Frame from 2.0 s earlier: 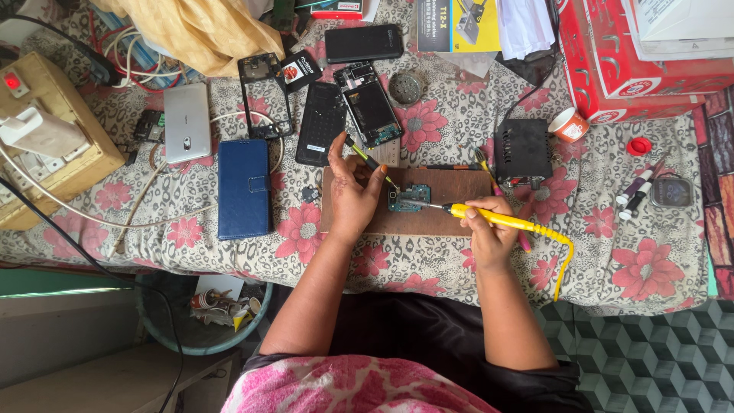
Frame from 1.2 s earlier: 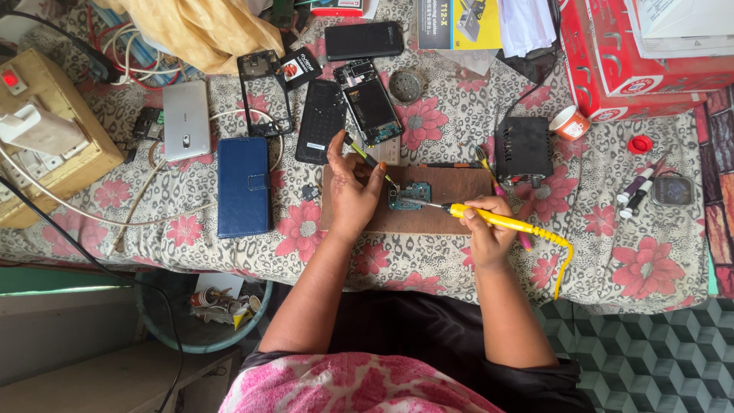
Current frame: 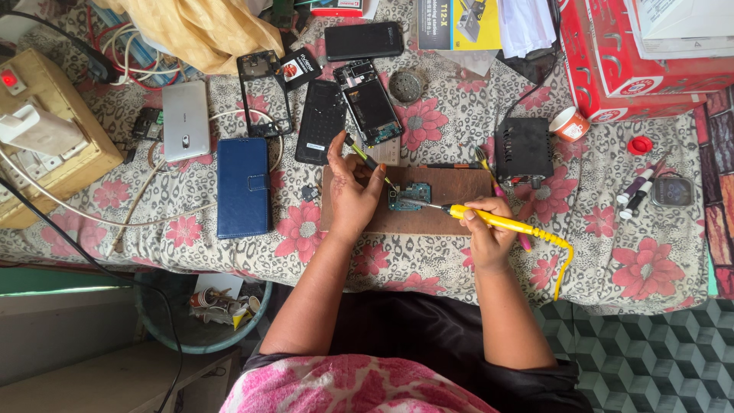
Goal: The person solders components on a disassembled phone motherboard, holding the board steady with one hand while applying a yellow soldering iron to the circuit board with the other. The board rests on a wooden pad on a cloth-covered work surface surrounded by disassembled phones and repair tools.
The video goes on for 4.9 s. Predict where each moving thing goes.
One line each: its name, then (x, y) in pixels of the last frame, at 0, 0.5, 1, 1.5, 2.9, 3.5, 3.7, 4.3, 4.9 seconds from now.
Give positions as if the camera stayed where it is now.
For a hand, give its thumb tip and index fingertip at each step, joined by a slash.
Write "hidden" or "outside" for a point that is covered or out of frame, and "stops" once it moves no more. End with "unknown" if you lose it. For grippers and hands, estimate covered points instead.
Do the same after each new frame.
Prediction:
yellow soldering iron: (485, 217) (488, 215) (491, 216) (489, 216) (495, 194) (501, 190) (498, 190) (495, 192) (501, 188)
right hand: (469, 209)/(472, 205) (475, 207)/(478, 202) (476, 206)/(477, 201) (473, 207)/(476, 201) (478, 185)/(483, 182) (487, 181)/(489, 178) (483, 180)/(486, 178) (479, 183)/(482, 181) (487, 181)/(488, 178)

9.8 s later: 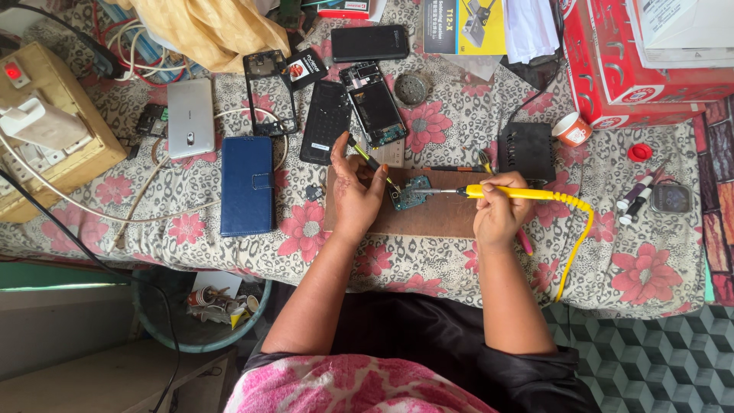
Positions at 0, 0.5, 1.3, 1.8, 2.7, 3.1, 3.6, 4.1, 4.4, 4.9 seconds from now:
right hand: (490, 182)/(493, 180) (487, 182)/(490, 181) (486, 182)/(489, 181) (479, 181)/(484, 181) (474, 176)/(488, 165) (495, 177)/(494, 168) (484, 182)/(481, 179) stops

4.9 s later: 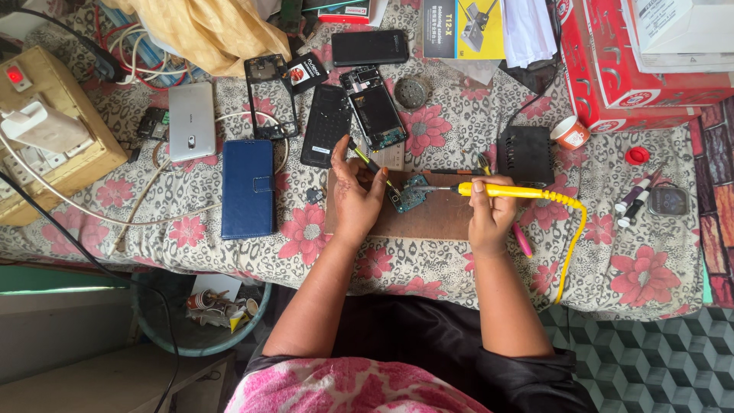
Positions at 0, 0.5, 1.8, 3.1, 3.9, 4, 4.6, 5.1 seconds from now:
right hand: (478, 185)/(478, 182) (476, 188)/(477, 187) (491, 176)/(492, 177) (483, 179)/(482, 180) (484, 185)/(485, 184) (497, 180)/(497, 181) (486, 181)/(487, 182) (485, 181)/(485, 183)

